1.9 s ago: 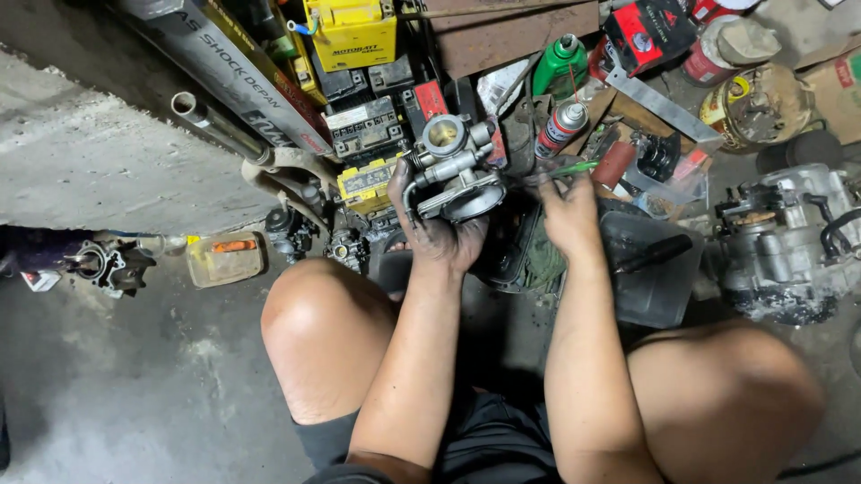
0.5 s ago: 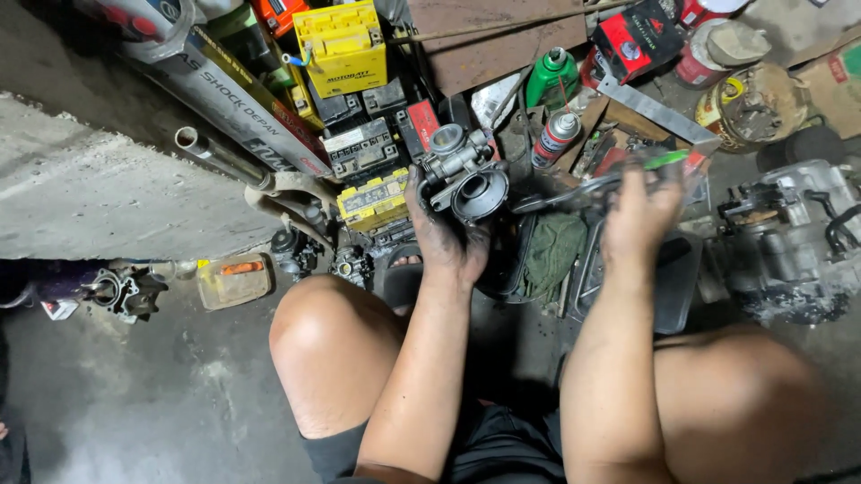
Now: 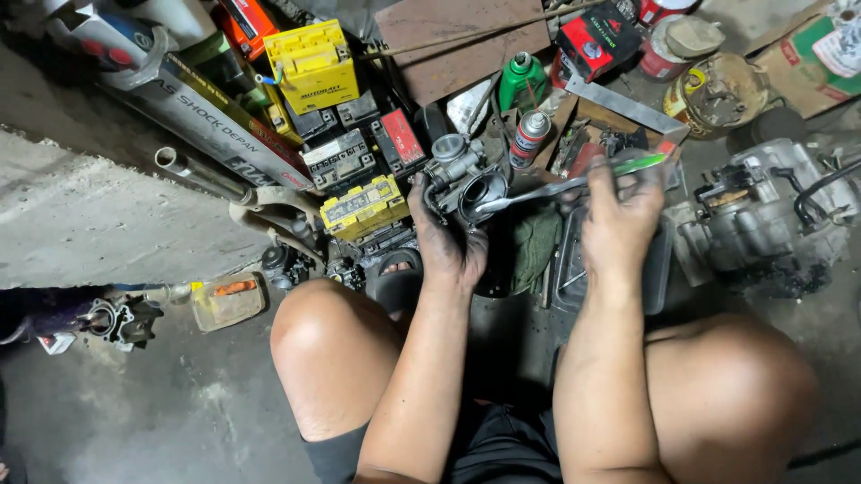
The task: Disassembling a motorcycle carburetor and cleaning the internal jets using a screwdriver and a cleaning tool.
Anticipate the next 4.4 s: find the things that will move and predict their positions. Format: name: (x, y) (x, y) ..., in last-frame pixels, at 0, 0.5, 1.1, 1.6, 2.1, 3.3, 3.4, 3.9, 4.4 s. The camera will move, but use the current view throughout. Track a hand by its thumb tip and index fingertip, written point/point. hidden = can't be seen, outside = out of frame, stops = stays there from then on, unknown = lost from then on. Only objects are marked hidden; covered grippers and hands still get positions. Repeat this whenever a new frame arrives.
silver metal carburetor: (464, 181) (465, 186) (462, 196) (469, 194) (477, 190) (476, 190) (476, 190) (482, 191) (497, 195)
toothbrush with green handle tip: (573, 184) (593, 198) (573, 201) (577, 207) (576, 205) (619, 190) (609, 196) (632, 189) (622, 190)
left hand: (419, 168)/(449, 156) (428, 184)/(450, 169) (431, 211)/(408, 163) (425, 193)/(451, 160) (431, 177)/(464, 157) (432, 174)/(470, 160) (430, 175)/(467, 165) (435, 175)/(471, 164) (452, 174)/(486, 170)
right hand: (597, 160)/(614, 161) (612, 169)/(634, 172) (597, 180)/(606, 180) (618, 183)/(626, 180) (613, 181)/(624, 177) (666, 169)/(680, 170) (652, 172)/(664, 172) (687, 169)/(696, 166) (676, 173)/(684, 170)

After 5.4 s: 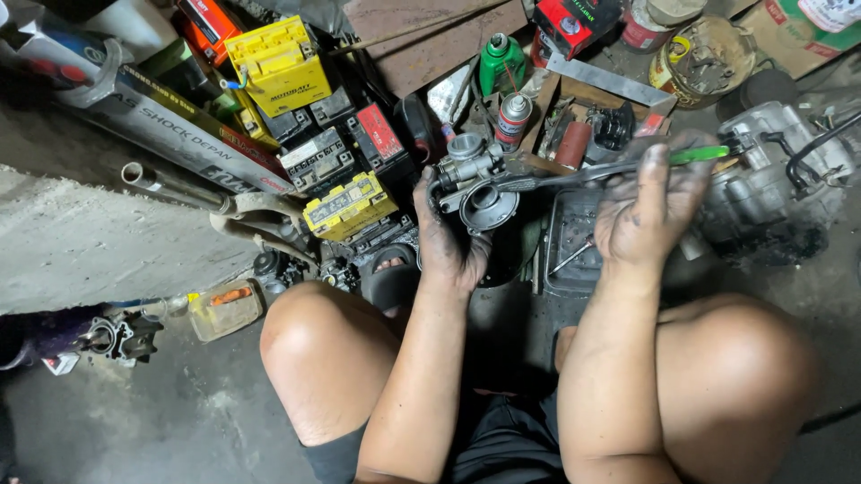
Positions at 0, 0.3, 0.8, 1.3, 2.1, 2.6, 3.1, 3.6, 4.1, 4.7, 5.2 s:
silver metal carburetor: (476, 181) (469, 181) (477, 183) (479, 182) (477, 175) (453, 171) (469, 182) (467, 178) (466, 180) (471, 180) (483, 180)
toothbrush with green handle tip: (616, 169) (622, 170) (588, 177) (590, 173) (574, 173) (581, 162) (612, 154) (611, 167) (624, 171) (614, 167) (631, 159)
left hand: (428, 169)/(462, 153) (422, 168)/(459, 148) (427, 159)/(465, 161) (431, 159)/(468, 161) (427, 151)/(465, 150) (433, 183)/(400, 147) (504, 214)/(438, 144) (503, 203)/(424, 147) (503, 199)/(429, 148) (510, 200)/(434, 150) (521, 208)/(452, 146)
right hand: (657, 149)/(676, 145) (661, 151)/(680, 153) (627, 155)/(645, 154) (639, 151)/(653, 149) (595, 140)/(619, 138) (589, 137)/(606, 134) (611, 134)/(635, 130) (654, 142)/(668, 142) (672, 150)/(702, 137) (653, 148)/(677, 137) (676, 145)/(693, 143)

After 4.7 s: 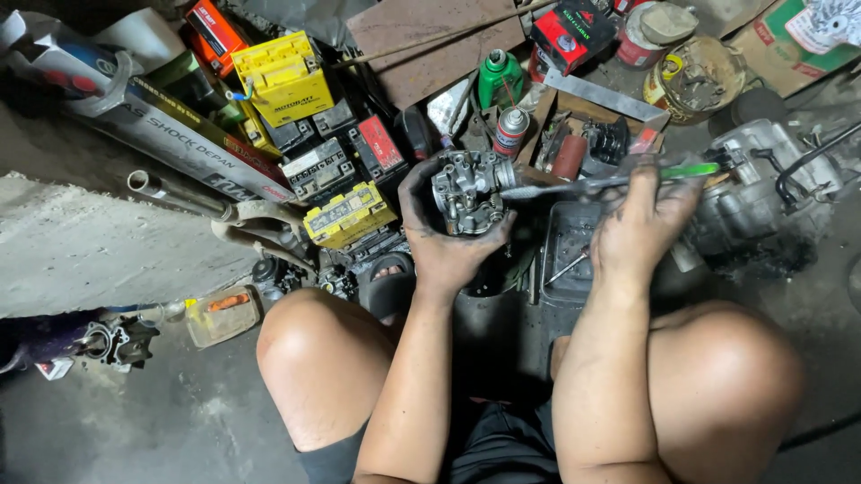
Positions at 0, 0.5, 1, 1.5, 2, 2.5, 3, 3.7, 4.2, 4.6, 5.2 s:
silver metal carburetor: (471, 192) (483, 193) (498, 195) (500, 195) (499, 190) (497, 190) (490, 193) (515, 204) (525, 203) (531, 202) (496, 193)
toothbrush with green handle tip: (609, 181) (626, 174) (603, 179) (613, 178) (611, 168) (619, 175) (617, 184) (636, 176) (622, 178) (631, 173) (582, 180)
left hand: (508, 213)/(436, 163) (519, 220)/(453, 159) (532, 226)/(468, 164) (534, 226)/(475, 169) (532, 224)/(470, 162) (529, 224)/(468, 163) (519, 220)/(473, 168) (539, 238)/(485, 164) (545, 240)/(492, 157) (550, 246)/(497, 157) (531, 236)/(456, 156)
right hand: (647, 164)/(670, 154) (669, 162)/(686, 160) (636, 153)/(661, 151) (651, 157)/(660, 166) (652, 146)/(657, 157) (655, 154)/(670, 147) (640, 175)/(677, 164) (685, 163)/(729, 148) (665, 161)/(693, 151) (679, 158)/(696, 158) (567, 164)/(555, 160)

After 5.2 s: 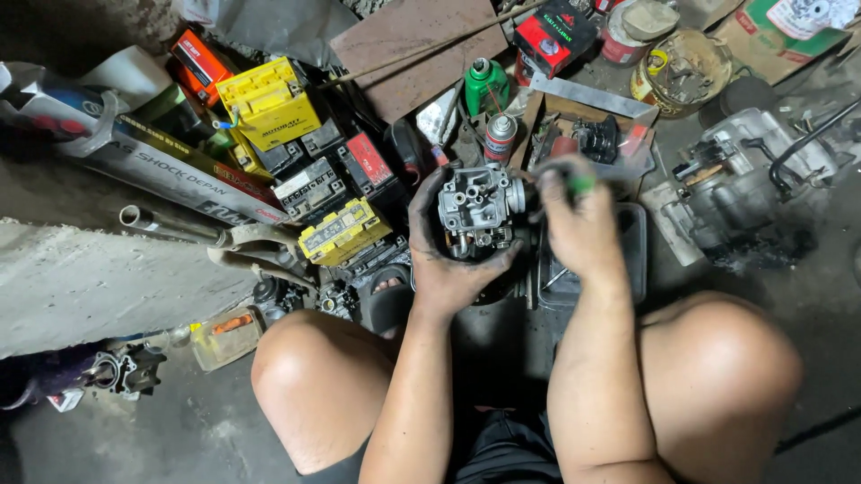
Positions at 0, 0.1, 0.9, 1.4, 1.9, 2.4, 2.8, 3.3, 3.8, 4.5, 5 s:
silver metal carburetor: (479, 207) (478, 209) (497, 214) (534, 224) (545, 219) (551, 227) (545, 231) (496, 254) (427, 207) (394, 207) (389, 203)
toothbrush with green handle tip: (565, 188) (551, 207) (558, 214) hidden hidden hidden hidden (547, 219) (531, 190) (480, 180) (465, 174)
left hand: (517, 247)/(437, 173) (515, 250)/(430, 176) (527, 256)/(456, 188) (439, 198)/(392, 171) (474, 210)/(467, 188) (495, 243)/(485, 228) (451, 211)/(446, 168) (513, 262)/(498, 208) (400, 188)/(403, 178) (382, 193)/(367, 190) (354, 199)/(354, 186)
right hand: (549, 173)/(538, 169) (530, 184)/(521, 178) (533, 188)/(528, 219) (566, 178)/(535, 187) (563, 185)/(539, 183) (567, 197)/(544, 182) (580, 203)/(549, 184) (509, 205)/(509, 232) (530, 183)/(535, 176) (482, 186)/(497, 158) (471, 174)/(477, 155)

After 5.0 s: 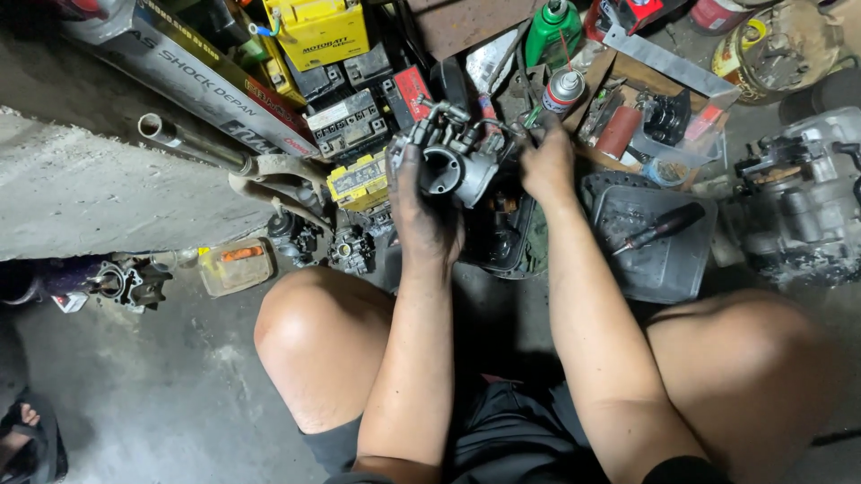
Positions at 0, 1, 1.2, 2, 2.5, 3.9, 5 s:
silver metal carburetor: (449, 159) (524, 185) (534, 192) (562, 187) (561, 186) (553, 186) (562, 187)
toothbrush with green handle tip: (522, 134) (619, 169) (640, 174) (657, 185) (663, 185) (666, 178) (714, 184)
left hand: (412, 147)/(411, 131) (528, 173)/(488, 115) (531, 185)/(503, 125) (575, 184)/(548, 144) (567, 177)/(541, 157) (547, 153)/(532, 154) (551, 168)/(546, 160)
right hand: (530, 135)/(540, 115) (684, 124)/(685, 116) (712, 131)/(708, 127) (724, 142)/(722, 138) (729, 146)/(731, 146) (746, 150)/(752, 142) (786, 163)/(807, 162)

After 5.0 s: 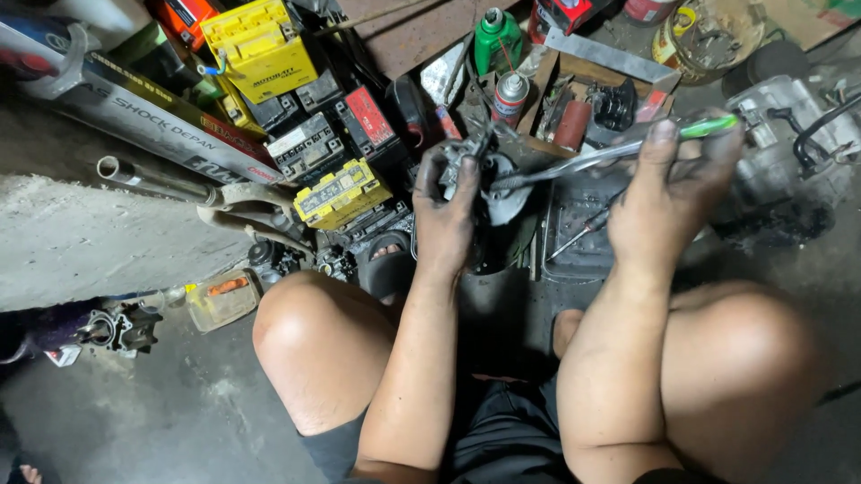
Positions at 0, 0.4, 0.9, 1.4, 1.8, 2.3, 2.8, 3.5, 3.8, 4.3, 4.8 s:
silver metal carburetor: (484, 175) (476, 164) (471, 163) (482, 177) (483, 182) (492, 204) (501, 224) (505, 229) (502, 231) (508, 240) (506, 248)
toothbrush with green handle tip: (615, 153) (600, 149) (617, 145) (629, 144) (613, 149) (601, 158) (607, 165) (615, 163) (637, 160) (633, 175) (590, 183)
left hand: (470, 159)/(468, 153) (479, 173)/(455, 148) (482, 171)/(445, 145) (486, 170)/(465, 148) (480, 169)/(458, 149) (490, 177)/(467, 164) (482, 171)/(500, 181) (477, 164)/(504, 182) (476, 163)/(502, 169) (516, 179)/(528, 196) (518, 176)/(520, 196)
right hand: (668, 124)/(686, 121) (647, 119)/(659, 126) (682, 116)/(697, 115) (694, 126)/(709, 112) (664, 125)/(674, 119) (645, 138)/(653, 130) (663, 133)/(658, 127) (694, 121)/(684, 118) (723, 128)/(747, 99) (684, 166)/(656, 156) (622, 164)/(623, 143)

